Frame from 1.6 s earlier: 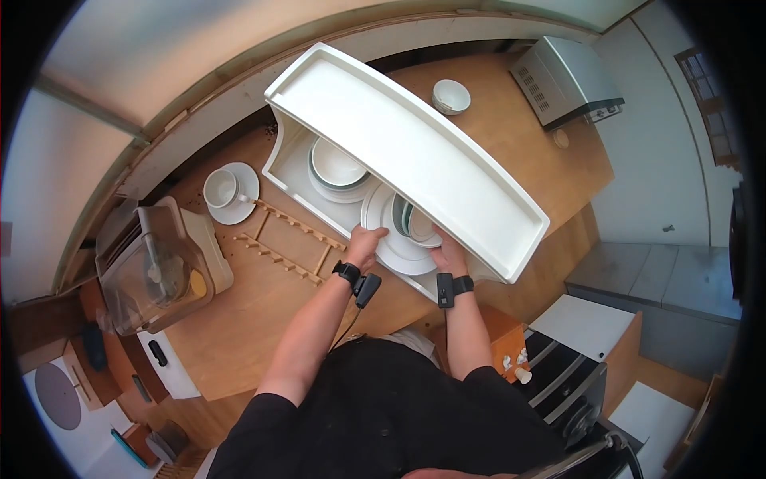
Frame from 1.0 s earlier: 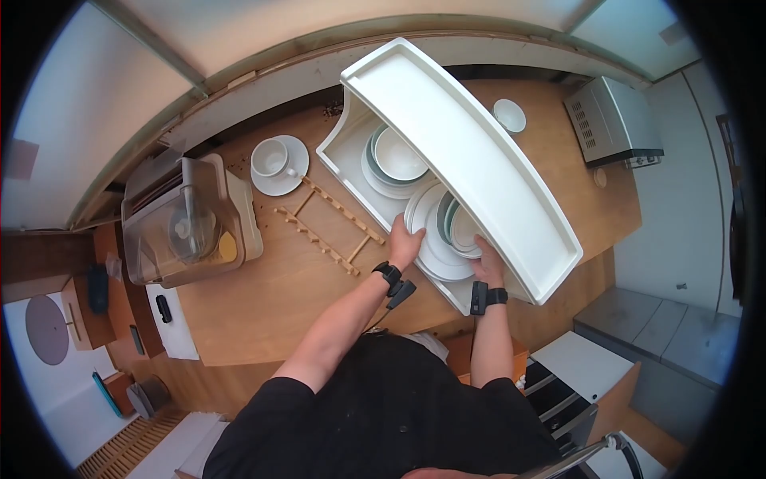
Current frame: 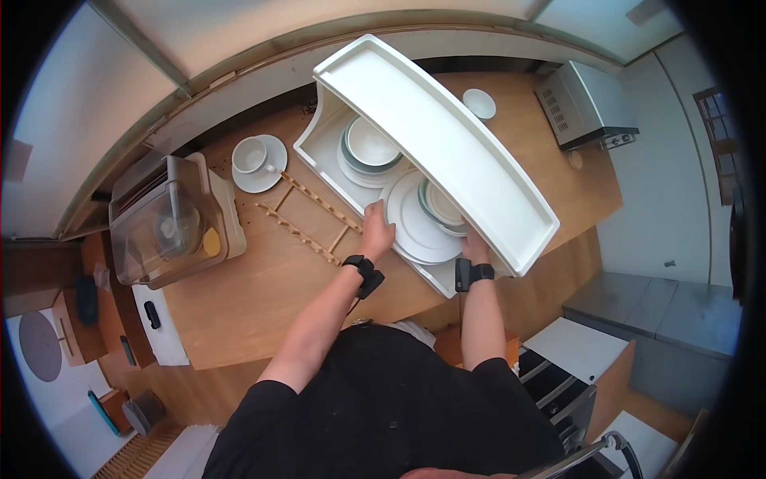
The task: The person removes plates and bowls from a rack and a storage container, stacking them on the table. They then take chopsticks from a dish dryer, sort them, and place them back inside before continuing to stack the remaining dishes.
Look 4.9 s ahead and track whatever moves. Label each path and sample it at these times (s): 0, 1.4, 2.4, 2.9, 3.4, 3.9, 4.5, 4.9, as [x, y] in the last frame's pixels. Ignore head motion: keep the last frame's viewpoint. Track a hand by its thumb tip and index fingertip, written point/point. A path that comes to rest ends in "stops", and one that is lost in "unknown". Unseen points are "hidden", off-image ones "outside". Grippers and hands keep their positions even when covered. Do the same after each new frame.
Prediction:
large white rimmed plate: [425, 222] [421, 222] [323, 291] [274, 316] [258, 312] [254, 305] [253, 303] [242, 293]
small white rimmed plate: [445, 206] [454, 218] [448, 206] [449, 199] [462, 206] [449, 216] stops
light blue saucer: [427, 204] [439, 216] [429, 206] [428, 204] [441, 208] [423, 222] stops
left hand: [393, 224]/[380, 200] [402, 219]/[400, 212] [297, 312]/[290, 295] [257, 344]/[250, 328] [242, 333]/[239, 319] [234, 321]/[234, 307] [231, 316]/[232, 307] [231, 313]/[231, 305]
right hand: [458, 226]/[468, 216] [475, 215]/[468, 207] [456, 220]/[460, 210] [458, 215]/[462, 208] [459, 225]/[463, 231] [412, 263]/[413, 256] [135, 466]/[122, 466] [138, 460]/[128, 463]

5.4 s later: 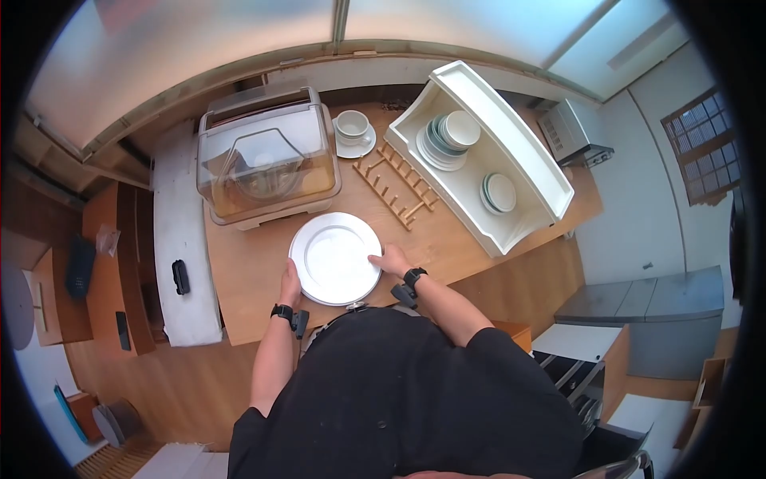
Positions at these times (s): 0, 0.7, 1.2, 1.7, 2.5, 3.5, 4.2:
large white rimmed plate: [336, 257] [342, 255] [373, 232] [400, 132] [374, 145] [382, 134] [382, 134]
large smooth white plate: hidden [296, 270] [317, 266] [334, 258] [335, 259] [335, 259] [344, 257]
right hand: [369, 259]/[379, 256] [375, 257]/[375, 250] [414, 232]/[417, 227] [435, 120]/[439, 115] [396, 125]/[399, 124] [370, 244]/[376, 239] [374, 245]/[372, 239]

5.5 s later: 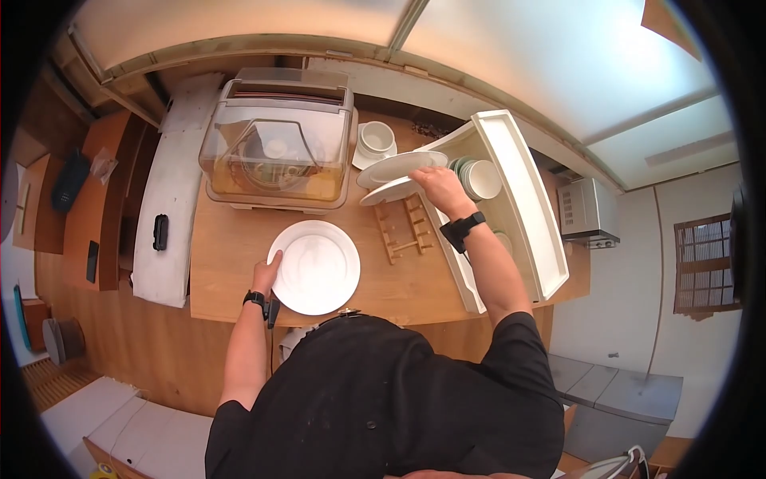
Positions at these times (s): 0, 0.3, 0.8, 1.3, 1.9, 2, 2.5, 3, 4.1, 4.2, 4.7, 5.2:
large smooth white plate: [397, 189] [401, 185] [406, 186] [406, 180] stops
large white plate: [314, 267] [312, 266] [308, 265] [308, 267] [375, 253] [404, 239] [422, 196] [399, 203] [410, 197] stops
left hand: [280, 252]/[282, 261] [285, 259]/[284, 262] [285, 263]/[282, 262] [285, 268]/[282, 264] [335, 261]/[334, 255] [324, 260]/[323, 257] [284, 277]/[286, 282] [285, 276]/[287, 282] stops
right hand: [424, 181]/[419, 179] [426, 175]/[420, 166] [442, 186]/[446, 162] [444, 190]/[457, 168] [423, 248]/[418, 238] [447, 238]/[442, 227] [457, 188]/[442, 181] [422, 190]/[413, 186] [439, 221]/[460, 206] [416, 264]/[427, 247] [395, 311]/[401, 294] [410, 301]/[409, 302]

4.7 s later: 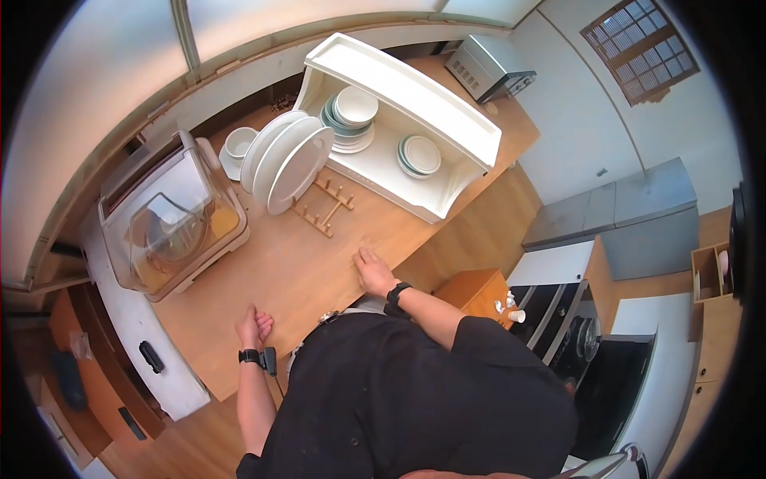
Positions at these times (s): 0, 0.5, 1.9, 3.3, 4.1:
left hand: [251, 304]/[262, 313] [250, 308]/[262, 316] [348, 399]/[356, 400] [319, 382]/[317, 382] [279, 376]/[274, 373]
right hand: [363, 272]/[357, 254] [368, 255]/[369, 256] [299, 332]/[275, 333] [302, 329]/[282, 324] [290, 328]/[271, 323]

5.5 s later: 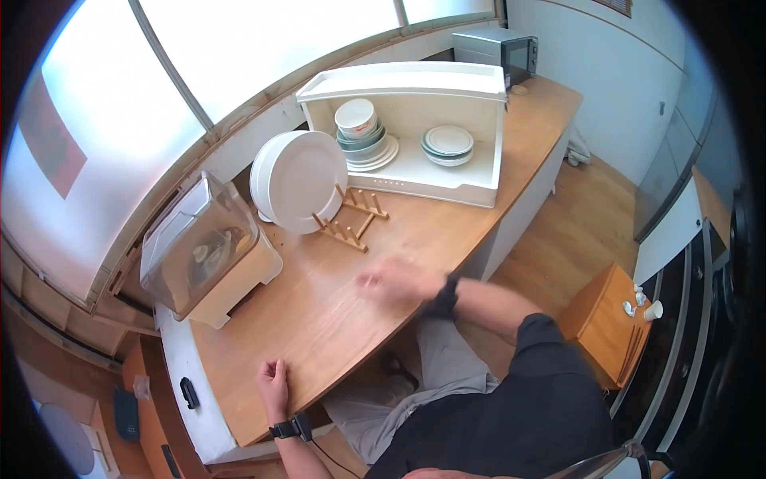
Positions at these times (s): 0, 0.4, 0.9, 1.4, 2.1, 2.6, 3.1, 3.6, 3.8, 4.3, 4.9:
small white rimmed plate: [448, 140] [448, 140] [441, 142] [297, 303] [288, 333] [289, 334] [288, 332] [289, 331] [287, 338] [305, 349] hidden
light blue saucer: [444, 153] [444, 153] [444, 153] [444, 153] [444, 153] [443, 140] [440, 148] [320, 244] [284, 318] [289, 327] [288, 332]
left hand: [280, 360]/[283, 366] [280, 361]/[282, 366] [279, 361]/[281, 363] [274, 356]/[281, 359] [267, 339]/[271, 348] [264, 339]/[271, 346] [263, 339]/[270, 346] [259, 338]/[270, 344] [255, 337]/[268, 346] [260, 336]/[269, 344] [262, 336]/[270, 345]
right hand: [363, 289]/[363, 285] [448, 164]/[450, 152] [447, 149]/[448, 151] [322, 310]/[314, 308] [324, 321]/[324, 320] [444, 157]/[442, 153] [444, 150]/[446, 150] [337, 264]/[327, 262] [298, 337]/[291, 334] [304, 347]/[303, 346] [430, 158]/[432, 154]

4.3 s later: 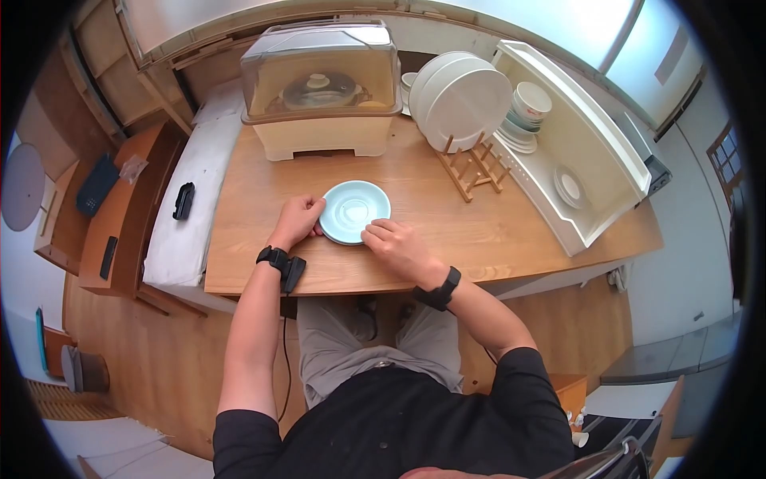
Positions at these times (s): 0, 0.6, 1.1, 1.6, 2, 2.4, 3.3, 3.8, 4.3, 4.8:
light blue saucer: [356, 211] [343, 214] [342, 215] [346, 214] [325, 199] [327, 188] [327, 214] [324, 217] [331, 216] [327, 237]
white saucer: [570, 187] [570, 187] [576, 185] [502, 207] [417, 236] [360, 217] [337, 249] stops
small white shallow dish: hidden hidden hidden [576, 187] [576, 187] [576, 187] [576, 186] [571, 186] [493, 165] [342, 208]
left hand: [324, 198]/[324, 212] [325, 200]/[323, 214] [327, 201]/[325, 213] [330, 205]/[325, 215] [311, 200]/[313, 200] [312, 194]/[315, 193] [331, 202]/[321, 209] [323, 199]/[308, 200] [318, 198]/[306, 203] [313, 188]/[313, 204]
right hand: [374, 242]/[374, 239] [564, 183]/[566, 181] [568, 191]/[566, 191] [513, 236]/[510, 219] [429, 264]/[427, 250] [370, 254]/[366, 230] [571, 203]/[567, 202] [573, 190]/[573, 195] [512, 201]/[513, 198] [363, 241]/[367, 238]

